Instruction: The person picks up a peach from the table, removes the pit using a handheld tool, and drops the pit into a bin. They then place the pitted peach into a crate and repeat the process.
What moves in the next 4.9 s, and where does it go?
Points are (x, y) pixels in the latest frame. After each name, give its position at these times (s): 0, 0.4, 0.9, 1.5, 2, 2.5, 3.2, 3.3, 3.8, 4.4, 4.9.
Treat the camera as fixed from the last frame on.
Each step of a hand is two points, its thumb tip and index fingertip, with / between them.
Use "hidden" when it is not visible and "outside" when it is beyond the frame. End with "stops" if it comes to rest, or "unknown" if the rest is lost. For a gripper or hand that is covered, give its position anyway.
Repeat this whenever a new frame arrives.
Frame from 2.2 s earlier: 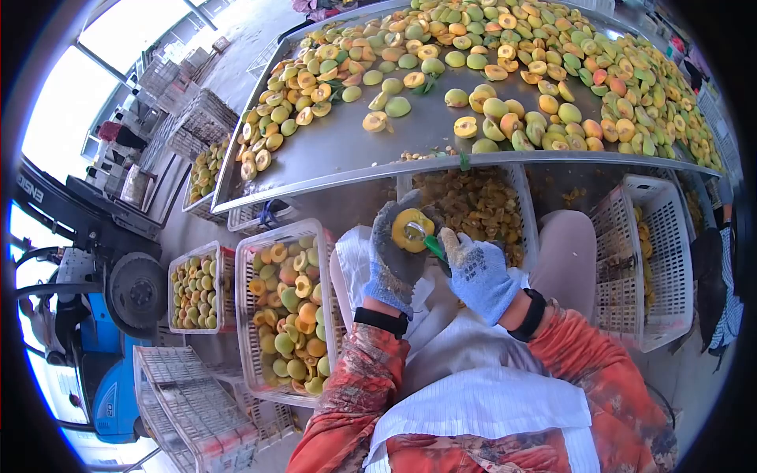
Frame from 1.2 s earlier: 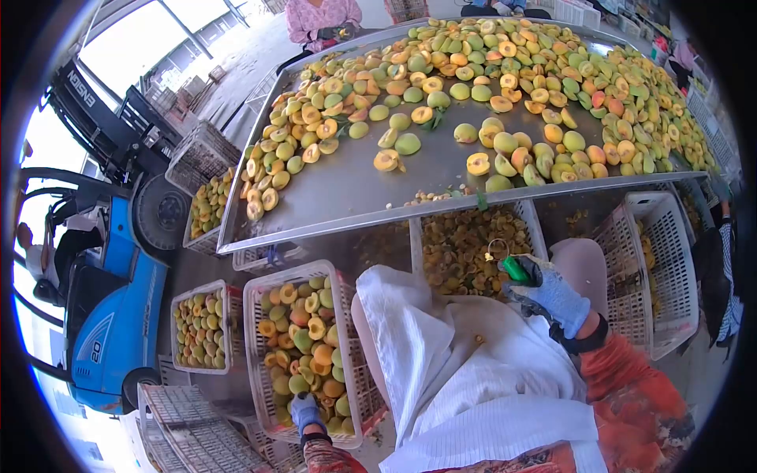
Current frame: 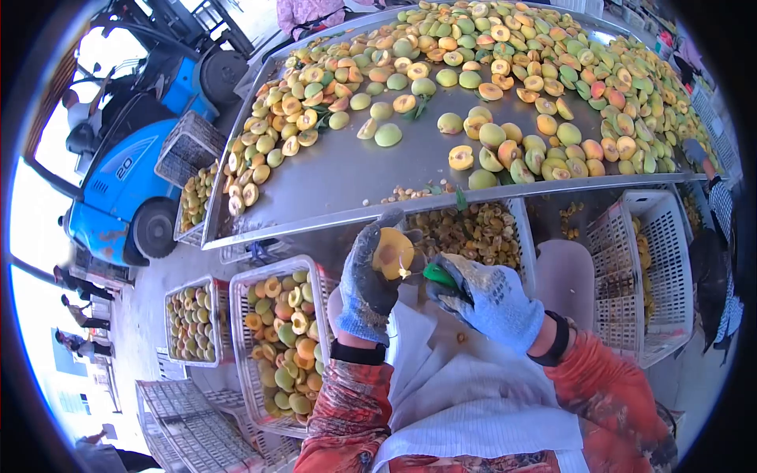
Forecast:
green-handled pitting tool: (435, 274) (418, 315) (433, 324) (423, 332) (446, 311) (444, 310) (453, 305) (457, 300) (475, 270) (460, 258) (428, 289)
orange-fleshed peach half: (393, 253) (384, 311) (376, 319) hidden hidden (427, 277) (437, 276) (443, 272) (440, 232) (443, 252) (406, 273)
left hand: (383, 237)/(390, 217) (369, 301)/(383, 272) (379, 317)/(381, 294) (390, 286)/(379, 264) (421, 263)/(413, 243) (412, 260)/(417, 247) (436, 245)/(451, 246) (440, 237)/(455, 239) (427, 208)/(440, 208) (449, 252)/(446, 220) (391, 252)/(408, 243)
right hand: (444, 300)/(447, 261) (422, 339)/(429, 308) (425, 344)/(426, 320) (419, 364)/(413, 336) (440, 339)/(446, 304) (449, 341)/(454, 302) (449, 339)/(450, 314) (453, 331)/(453, 304) (466, 297)/(465, 281) (458, 277)/(463, 260) (438, 304)/(439, 284)

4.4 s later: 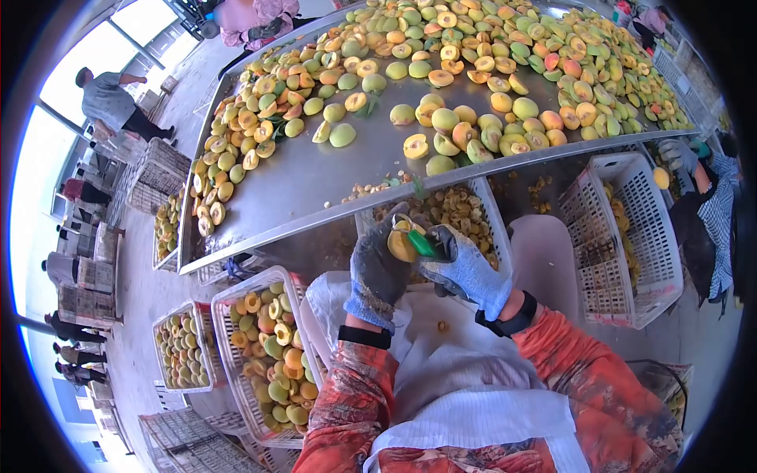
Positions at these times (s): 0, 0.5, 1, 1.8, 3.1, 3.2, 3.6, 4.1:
green-handled pitting tool: (421, 245) (394, 280) (384, 274) (405, 251) (391, 200) (385, 202) (365, 221) (389, 226)
orange-fleshed peach half: (405, 241) (368, 268) (306, 286) (232, 300) hidden hidden hidden hidden
green-skinned peach half: (342, 135) (342, 135) (342, 135) (342, 135) (362, 212) (367, 220) (372, 213) (368, 226)
left hand: (410, 241)/(403, 209) (350, 249)/(366, 237) (300, 288)/(285, 275) (244, 319)/(234, 309) (347, 189)/(367, 190) (352, 196)/(371, 196) (350, 201)/(363, 196) (342, 198)/(365, 200)
right hand: (422, 265)/(426, 246) (406, 295)/(404, 274) (385, 296)/(381, 277) (403, 274)/(401, 255) (390, 221)/(390, 189) (384, 219)/(384, 188) (364, 234)/(370, 213) (386, 242)/(402, 222)

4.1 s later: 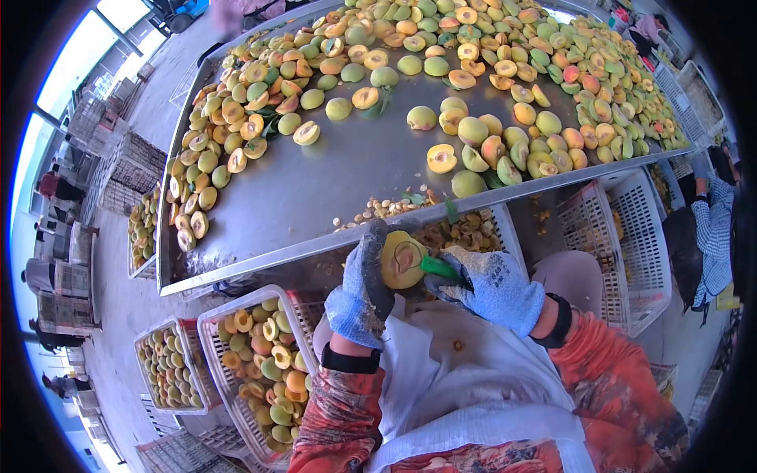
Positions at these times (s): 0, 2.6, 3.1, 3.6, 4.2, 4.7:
green-handled pitting tool: (436, 267) hidden hidden hidden (428, 344) (453, 320)
green-skinned peach half: (402, 260) hidden hidden hidden hidden (416, 292)

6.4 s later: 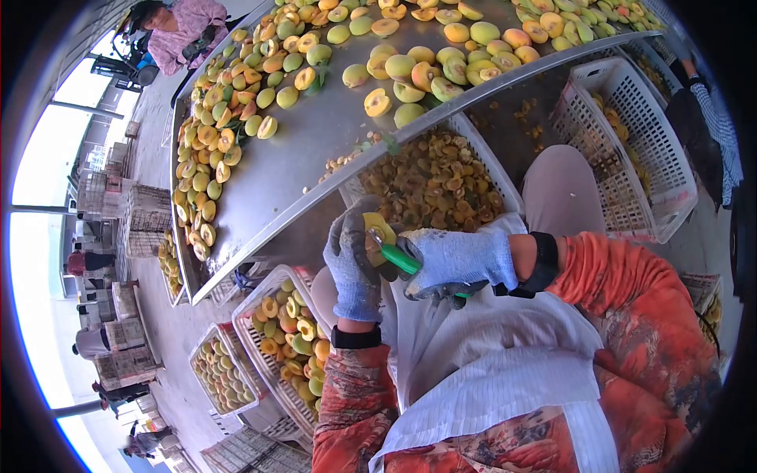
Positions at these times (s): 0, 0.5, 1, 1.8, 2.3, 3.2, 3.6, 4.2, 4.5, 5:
green-handled pitting tool: (400, 258) (403, 252) (417, 226) (420, 193) (410, 250) (451, 206) (478, 197) (401, 250) (398, 269) (397, 290)
green-skinned peach half: (377, 238) (363, 213) (368, 207) (378, 200) (344, 234) hidden hidden hidden hidden hidden
yellow peach half: (377, 103) (377, 103) (377, 103) (377, 103) (377, 103) (377, 103) (384, 98) (372, 244) (368, 259) (374, 279)
left hand: (358, 218)/(359, 203) (358, 209)/(354, 189) (334, 206)/(350, 196) (350, 187)/(358, 176) (300, 235)/(308, 219) (301, 186)/(292, 175) (391, 101)/(371, 88) (360, 246)/(359, 227) (357, 252)/(361, 225) (352, 267)/(357, 246)
right hand: (412, 294)/(404, 278) (410, 278)/(394, 258) (432, 250)/(415, 238) (434, 215)/(429, 180) (408, 272)/(398, 248) (448, 232)/(449, 207) (478, 216)/(479, 186) (405, 273)/(409, 241) (400, 289)/(413, 265) (402, 311)/(398, 282)

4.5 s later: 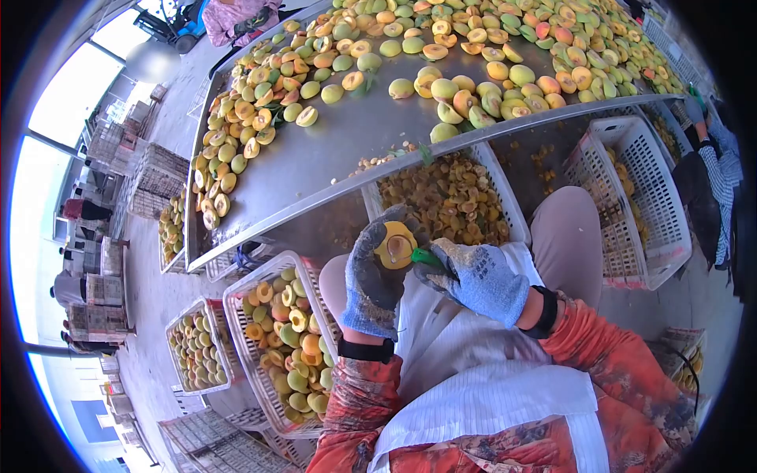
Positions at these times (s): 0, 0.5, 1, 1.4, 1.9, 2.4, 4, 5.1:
green-handled pitting tool: (425, 257) (419, 277) (422, 262) (425, 268) (441, 244) (469, 195) (396, 239) (503, 196)
yellow peach half: (396, 245) (403, 260) (399, 246) (401, 242) (407, 219) (431, 175) hidden hidden
yellow-green peach half: (450, 114) (450, 114) (450, 114) (450, 114) (450, 114) (450, 114) (450, 114) (390, 114)
left hand: (392, 233)/(397, 213) (389, 242)/(395, 227) (376, 222)/(388, 210) (389, 214)/(402, 210) (402, 184)/(418, 186) (423, 143)/(430, 142) (277, 314)/(279, 311) (394, 110)/(394, 101)
right hand: (424, 275)/(438, 256) (421, 296)/(420, 271) (435, 285)/(431, 247) (427, 299)/(426, 282) (453, 274)/(423, 261) (480, 220)/(446, 212) (393, 269)/(390, 247) (495, 215)/(501, 193)

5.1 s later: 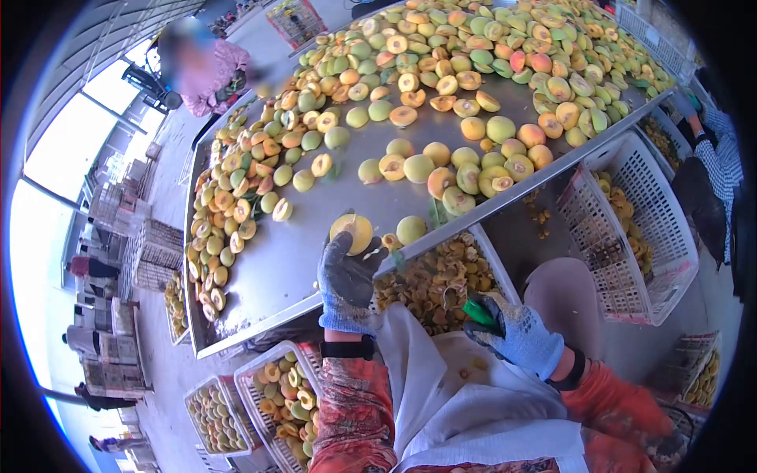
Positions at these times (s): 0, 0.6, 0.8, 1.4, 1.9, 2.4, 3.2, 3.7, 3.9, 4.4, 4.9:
green-handled pitting tool: (478, 312) (380, 391) (381, 400) (399, 419) (386, 454) (391, 446) (400, 431) (408, 397) (395, 407) (390, 398) (387, 414)
yellow-green peach half: (351, 233) (345, 387) (343, 398) (353, 390) (341, 432) (335, 429) (355, 403) (369, 393) (339, 401) (355, 396) (317, 430)
left hand: (351, 237)/(354, 216) (307, 388)/(328, 351) (311, 398)/(336, 367) (341, 391)/(341, 361) (319, 435)/(337, 415) (324, 449)/(322, 413) (334, 412)/(350, 378) (368, 402)/(362, 366) (309, 404)/(326, 371) (328, 397)/(340, 370) (312, 439)/(309, 408)
right hand: (467, 337)/(477, 306) (384, 412)/(397, 387) (382, 421)/(396, 402) (427, 418)/(425, 374) unknown

